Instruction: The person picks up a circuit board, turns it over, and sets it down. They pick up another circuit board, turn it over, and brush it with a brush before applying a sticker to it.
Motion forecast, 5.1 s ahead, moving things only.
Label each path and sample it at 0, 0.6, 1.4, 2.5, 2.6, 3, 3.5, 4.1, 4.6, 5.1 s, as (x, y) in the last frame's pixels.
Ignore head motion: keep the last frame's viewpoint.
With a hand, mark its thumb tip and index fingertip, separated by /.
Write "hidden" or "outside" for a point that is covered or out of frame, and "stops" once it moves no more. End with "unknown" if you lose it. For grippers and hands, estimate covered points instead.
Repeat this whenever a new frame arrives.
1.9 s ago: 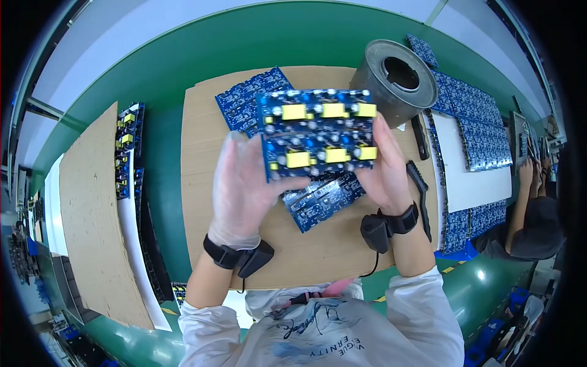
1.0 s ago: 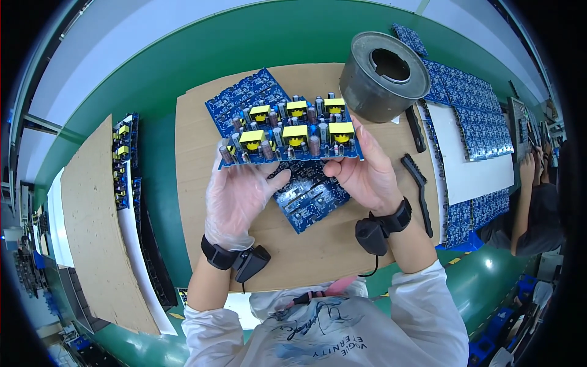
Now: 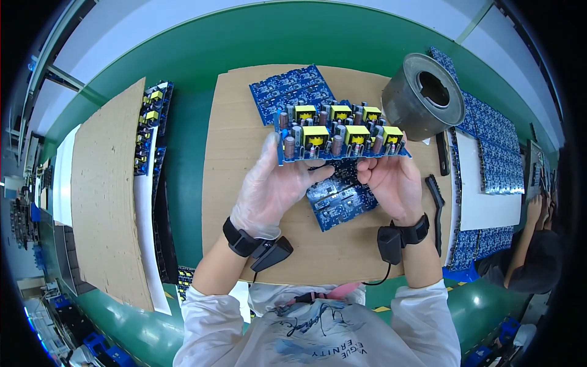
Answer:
blue circuit board with yellow transformers: (341, 134) (337, 134) (323, 131) (127, 356) (155, 330) (208, 271) (200, 279) hidden hidden hidden
blue circuit board with yellow transformers: (341, 196) (341, 196) (341, 196) (341, 196) (341, 196) (341, 196) (341, 196) (338, 195) (353, 207) (367, 181)
left hand: (267, 134)/(297, 121) (271, 136)/(301, 121) (247, 119)/(272, 107) (124, 348)/(119, 346) (155, 320)/(149, 322) (215, 264)/(214, 279) (210, 267)/(205, 283) (172, 309)/(168, 306) (138, 342)/(138, 337) (250, 161)/(296, 145)
right hand: (405, 135)/(375, 134) (400, 137)/(373, 130) (387, 138)/(362, 121) (399, 128)/(359, 114) (401, 117)/(363, 102) (438, 92)/(406, 78) (446, 117)/(414, 99) (369, 169)/(378, 148) (370, 195)/(377, 173) (417, 159)/(391, 136)

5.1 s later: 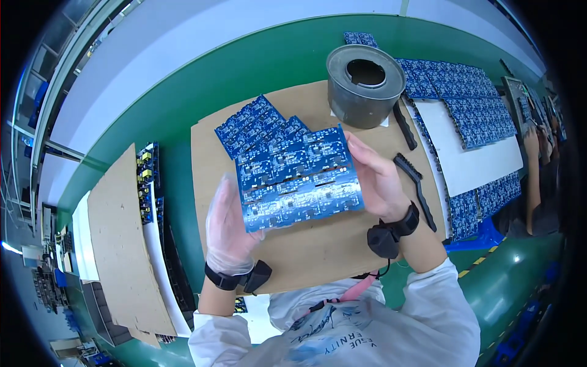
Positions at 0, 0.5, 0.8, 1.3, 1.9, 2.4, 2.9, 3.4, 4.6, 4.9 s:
blue circuit board with yellow transformers: (299, 179) (295, 167) (293, 167) (296, 161) (285, 168) (278, 174) (294, 172) (297, 176) (272, 172) (274, 170)
left hand: (213, 189)/(244, 168) (235, 179)/(257, 161) (239, 181)/(263, 164) (250, 172)/(274, 156) (240, 178)/(254, 165) (231, 178)/(256, 160) (278, 197)/(268, 167) (283, 197)/(268, 162) (221, 205)/(227, 142) (220, 199)/(242, 143)
right hand: (352, 144)/(325, 133) (350, 148)/(324, 137) (349, 148)/(324, 138) (349, 142)/(328, 135) (341, 155)/(321, 143) (344, 153)/(322, 140) (338, 171)/(335, 138) (330, 181)/(328, 153) (333, 147)/(301, 133) (332, 157)/(305, 136)

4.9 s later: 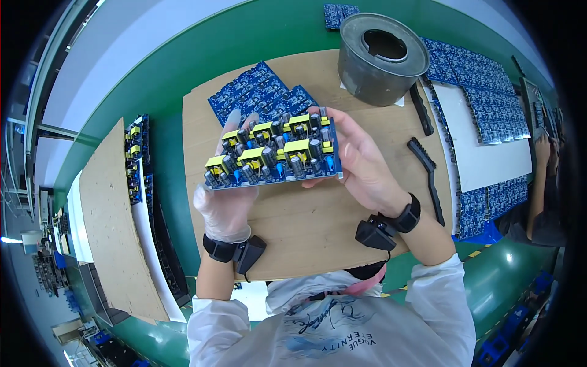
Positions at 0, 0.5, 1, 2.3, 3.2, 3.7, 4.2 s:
blue circuit board with yellow transformers: (273, 151) (276, 144) (278, 146) (268, 144) (277, 140) stops
left hand: (207, 187)/(237, 117) (204, 171)/(240, 123) (213, 168)/(234, 128) (210, 183)/(222, 125) (216, 171)/(228, 124) (219, 166)/(230, 125) (220, 170)/(227, 123)
right hand: (345, 140)/(311, 110) (345, 126)/(313, 112) (323, 155)/(314, 121) (327, 146)/(334, 99) (343, 118)/(314, 115) (344, 120)/(316, 116) (346, 120)/(320, 115)

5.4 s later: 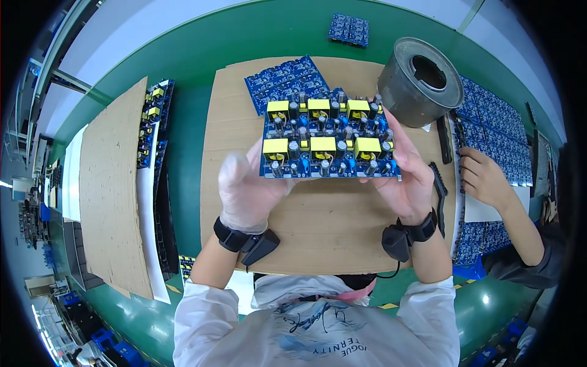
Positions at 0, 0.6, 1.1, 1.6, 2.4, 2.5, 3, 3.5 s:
blue circuit board with yellow transformers: (328, 138) (324, 139) (315, 140) (338, 191) (325, 148) (325, 147) (323, 146) (326, 156)
left hand: (235, 157)/(284, 120) (253, 144)/(287, 120) (232, 155)/(273, 125) (292, 148)/(318, 140) (250, 140)/(271, 126) (250, 138)/(275, 125) (242, 135)/(276, 122) (246, 144)/(279, 125)
right hand: (399, 155)/(373, 105) (391, 159)/(366, 109) (385, 166)/(369, 107) (351, 150)/(340, 134) (391, 138)/(360, 123) (392, 138)/(359, 122) (393, 133)/(358, 124) (398, 143)/(366, 129)

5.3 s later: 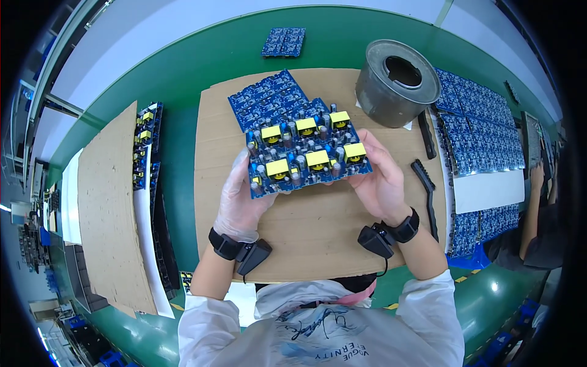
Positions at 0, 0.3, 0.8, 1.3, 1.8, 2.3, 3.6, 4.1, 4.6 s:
blue circuit board with yellow transformers: (307, 153) (308, 145) (292, 170) (172, 250) (175, 342) (219, 299) hidden hidden hidden
blue circuit board with yellow transformers: (303, 108) (303, 108) (303, 108) (303, 108) (303, 108) (303, 108) (293, 148) (323, 167) (280, 123)
left hand: (237, 154)/(262, 137) (243, 151)/(271, 133) (269, 228)/(198, 129) (198, 280)/(107, 251) (168, 335)/(176, 337) (226, 293)/(224, 314) (200, 311)/(200, 302) (168, 147)/(225, 118) (240, 132)/(258, 120)
right hand: (368, 140)/(342, 140) (374, 142)/(352, 138) (355, 155)/(343, 153) (370, 180)/(321, 196) (362, 129)/(330, 137) (345, 71)/(319, 79) (312, 142)/(331, 136) (362, 158)/(369, 149) (353, 127)/(347, 119)

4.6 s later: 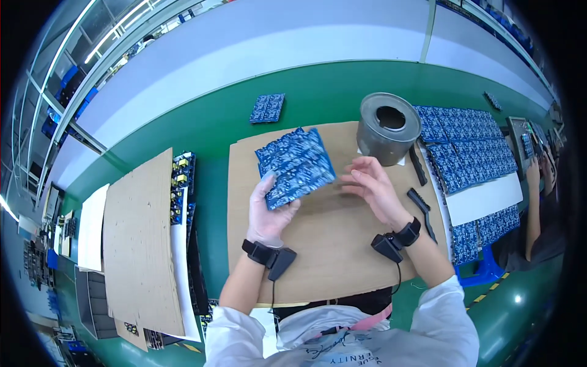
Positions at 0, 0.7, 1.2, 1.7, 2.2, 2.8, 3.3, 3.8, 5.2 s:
blue circuit board with yellow transformers: (299, 169) (243, 158) (233, 156) (269, 149) (324, 192) (315, 204) (331, 192) (326, 190) (323, 191)
blue circuit board with yellow transformers: (267, 108) (264, 109) (267, 110) (349, 188) (349, 188) (349, 188) hidden hidden hidden
left hand: (268, 177)/(281, 167) (229, 175)/(238, 164) (220, 175)/(229, 163) (228, 165)/(245, 149) (257, 176)/(299, 167) (270, 192)/(282, 181) (269, 195)/(289, 181) (259, 192)/(287, 183) (257, 192)/(288, 183)
right hand: (355, 167)/(350, 162) (269, 115)/(277, 112) (280, 111)/(283, 107) (378, 197)/(380, 189) (365, 170)/(350, 153) (367, 167)/(336, 166) (385, 168)/(350, 165) (379, 167)/(344, 171) (378, 170)/(336, 180)

